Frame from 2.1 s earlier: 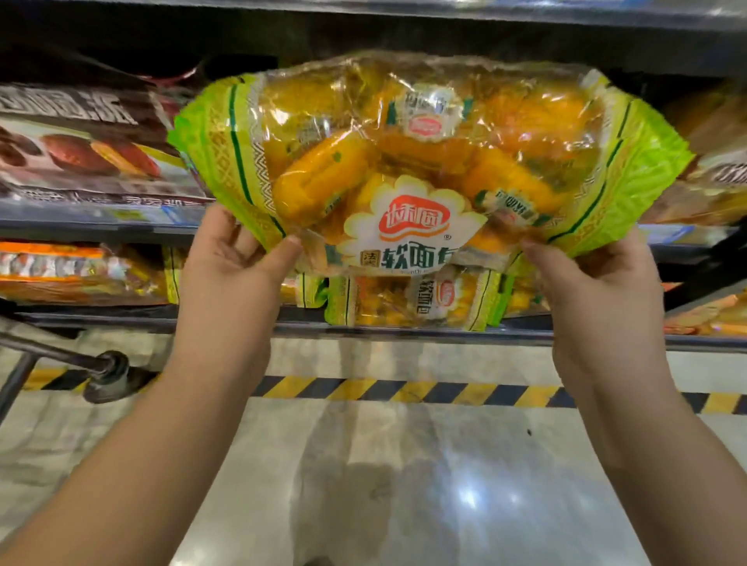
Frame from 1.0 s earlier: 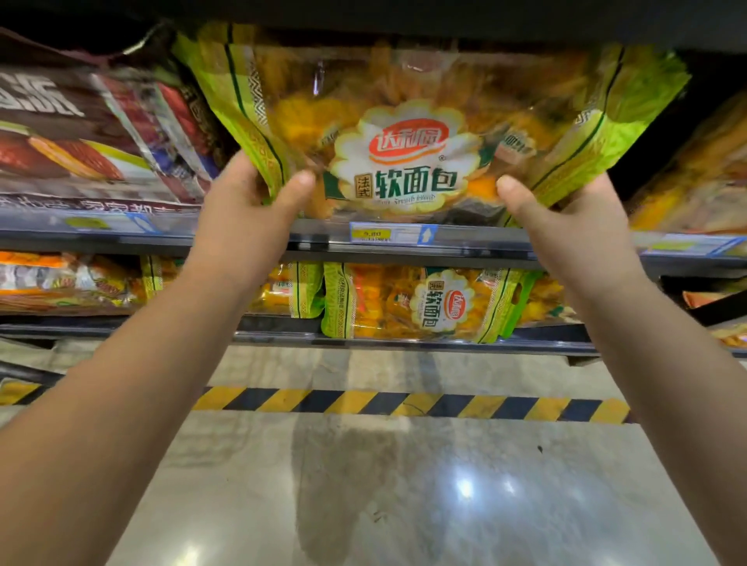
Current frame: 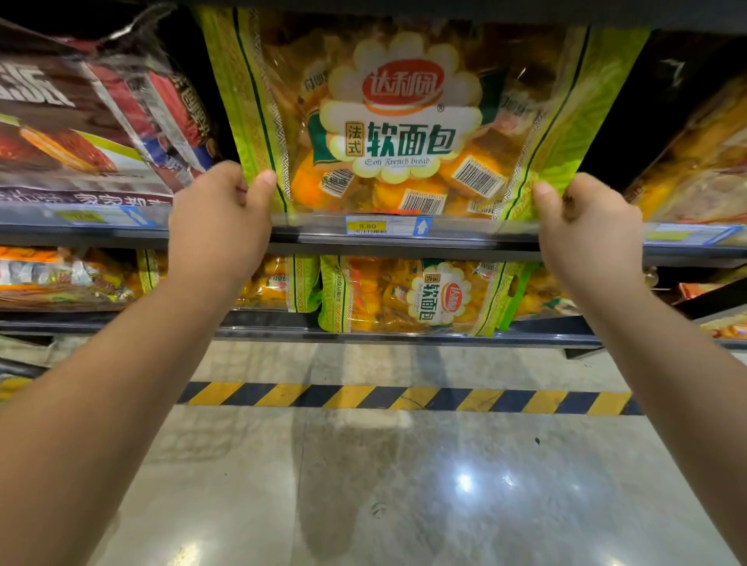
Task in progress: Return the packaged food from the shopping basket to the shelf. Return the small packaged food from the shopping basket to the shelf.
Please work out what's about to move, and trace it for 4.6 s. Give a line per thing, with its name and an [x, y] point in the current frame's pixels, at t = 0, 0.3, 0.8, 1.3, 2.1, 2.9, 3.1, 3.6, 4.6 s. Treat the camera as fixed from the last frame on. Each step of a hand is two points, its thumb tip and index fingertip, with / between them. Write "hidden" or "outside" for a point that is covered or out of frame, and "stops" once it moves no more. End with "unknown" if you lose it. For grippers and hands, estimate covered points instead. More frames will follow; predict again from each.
green-edged bag of soft bread rolls: [409, 119] [408, 124] [419, 69] stops
left hand: [269, 165]/[247, 209] [290, 188]/[260, 198] [360, 233]/[323, 116] unknown
right hand: [547, 182]/[567, 221] [532, 195]/[549, 216] [494, 259]/[508, 175] unknown

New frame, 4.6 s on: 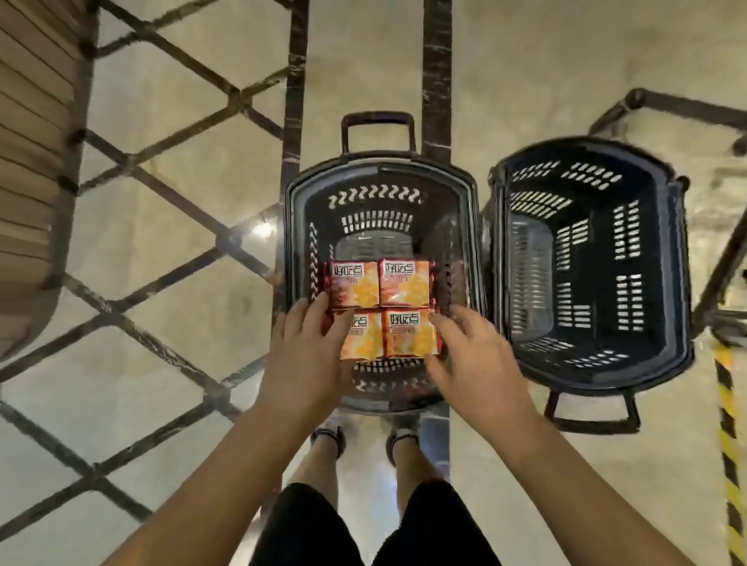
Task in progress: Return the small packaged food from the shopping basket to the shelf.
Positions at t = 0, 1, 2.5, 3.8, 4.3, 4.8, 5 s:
red cashew biscuit pack: [360, 335] [355, 334] [338, 275] hidden hidden hidden hidden
red cashew biscuit pack: [411, 333] [409, 332] [457, 287] hidden hidden hidden hidden
left hand: [355, 357]/[350, 303] [360, 345]/[335, 317] [317, 278]/[319, 268] unknown
right hand: [428, 353]/[433, 315] [408, 344]/[428, 317] [484, 295]/[489, 283] unknown

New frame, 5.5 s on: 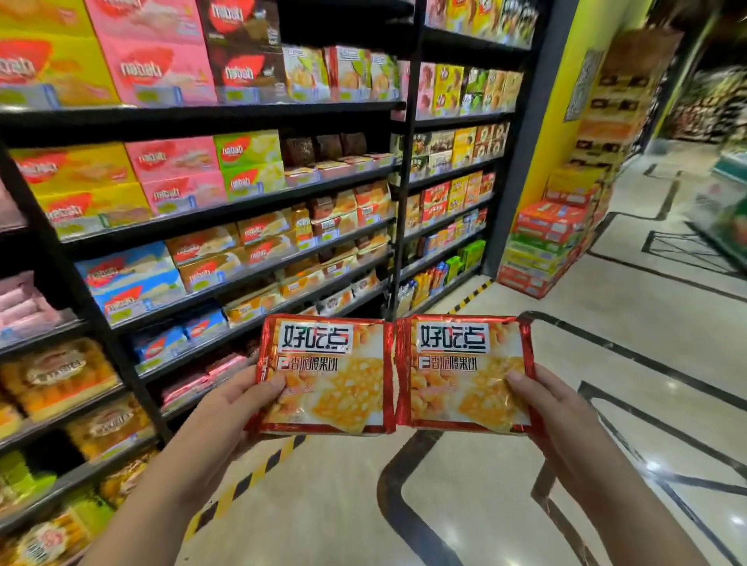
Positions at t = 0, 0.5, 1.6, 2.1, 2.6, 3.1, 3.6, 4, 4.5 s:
red cashew biscuit pack: [327, 375] [371, 236] [300, 156] [299, 151] [291, 153] [286, 159] [286, 160] [289, 162] [307, 155]
red cashew biscuit pack: [465, 373] [454, 227] [349, 143] [334, 142] [305, 140] [284, 150] [280, 157] [280, 155] [281, 151]
left hand: [289, 373]/[301, 371] [353, 236]/[354, 240] [291, 161]/[289, 162] [297, 151]/[284, 157] [284, 156]/[278, 157] [277, 163]/[272, 163] [283, 160]/[268, 169] [281, 166]/[274, 167] [298, 160]/[293, 158]
right hand: [508, 373]/[492, 362] [474, 235]/[464, 231] [360, 148]/[353, 146] [343, 145]/[335, 144] [313, 142]/[315, 144] [290, 150]/[288, 147] [289, 161]/[285, 154] [290, 159]/[287, 157] [311, 146]/[317, 151]

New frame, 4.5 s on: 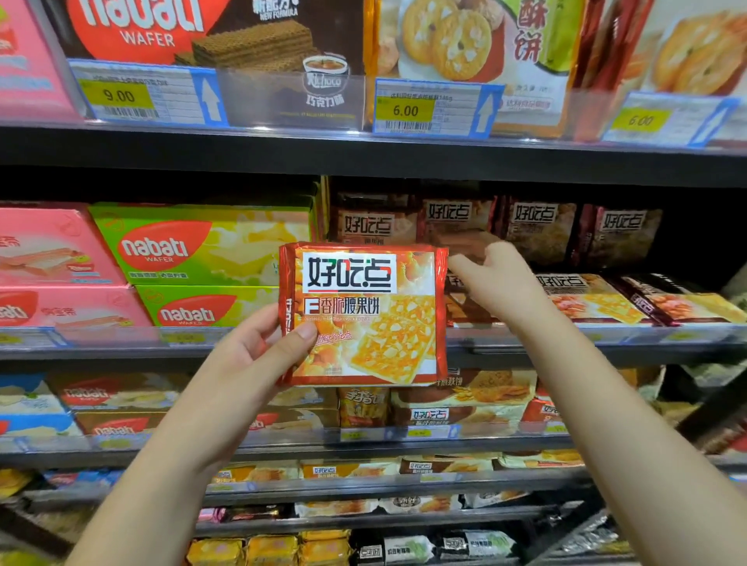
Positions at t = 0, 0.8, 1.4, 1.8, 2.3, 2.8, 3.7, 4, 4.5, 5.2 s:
red cashew biscuit pack: [363, 314] [520, 260] [479, 226] [468, 234] [469, 241] [481, 236] hidden hidden hidden hidden
left hand: [310, 329]/[322, 304] [489, 269]/[465, 258] [439, 247]/[431, 230] [443, 253]/[426, 237] [447, 266]/[427, 265] [447, 260]/[431, 244] unknown
right hand: [444, 251]/[453, 268] [572, 267]/[563, 253] [514, 235]/[513, 228] [499, 246]/[496, 237] [500, 257]/[498, 245] [497, 271]/[499, 260] unknown

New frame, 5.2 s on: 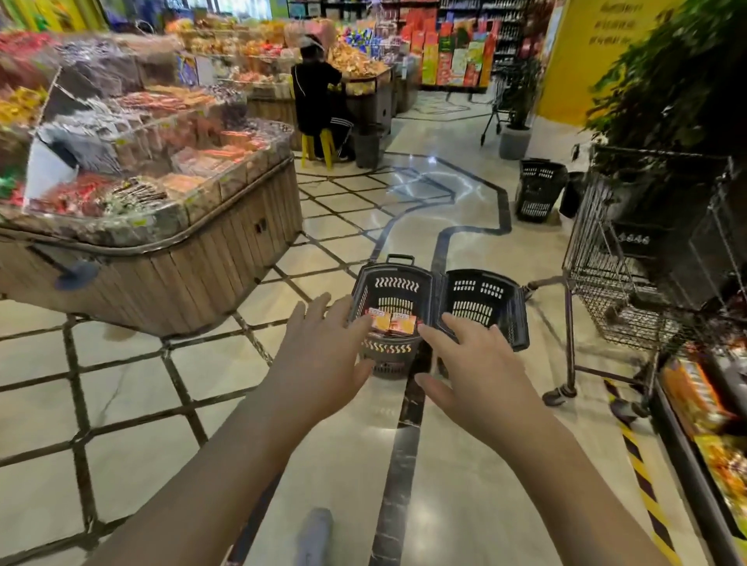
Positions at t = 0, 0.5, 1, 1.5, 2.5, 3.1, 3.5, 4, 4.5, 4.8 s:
red cashew biscuit pack: hidden [377, 337] [377, 337] [377, 337] [374, 334] [376, 334] [377, 333] [375, 330] [380, 253] [389, 188]
red cashew biscuit pack: hidden [399, 340] [399, 340] [399, 340] [398, 337] [400, 347] [399, 350] [395, 340] [413, 269] [435, 202]
left hand: [378, 353]/[376, 301] [344, 244]/[348, 223] [372, 222]/[375, 209] [376, 241]/[378, 233] [371, 339]/[368, 336] [377, 335]/[372, 334] [377, 335]/[367, 329] [377, 329]/[370, 329] [376, 249]/[376, 251] [379, 184]/[384, 185]
right hand: [414, 368]/[418, 314] [363, 251]/[371, 228] [387, 223]/[391, 212] [394, 246]/[398, 240] [392, 334]/[394, 331] [399, 341]/[409, 342] [400, 342]/[410, 343] [395, 330]/[400, 333] [415, 258]/[417, 260] [441, 187]/[440, 193]

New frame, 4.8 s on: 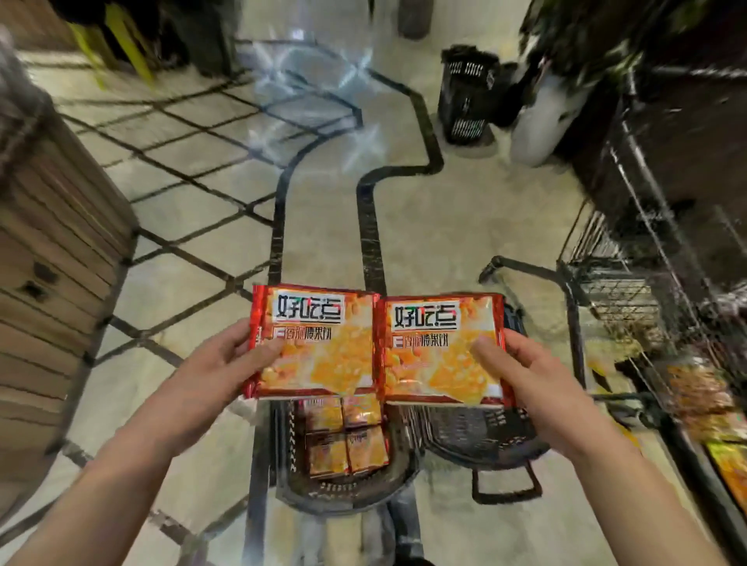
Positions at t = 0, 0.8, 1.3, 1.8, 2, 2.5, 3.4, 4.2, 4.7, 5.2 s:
red cashew biscuit pack: [315, 342] [533, 391] outside hidden hidden hidden hidden hidden hidden hidden
red cashew biscuit pack: [446, 349] outside hidden hidden hidden hidden hidden hidden hidden hidden
left hand: [283, 347]/[294, 329] [506, 370]/[516, 347] unknown
right hand: [478, 345]/[463, 339] outside unknown

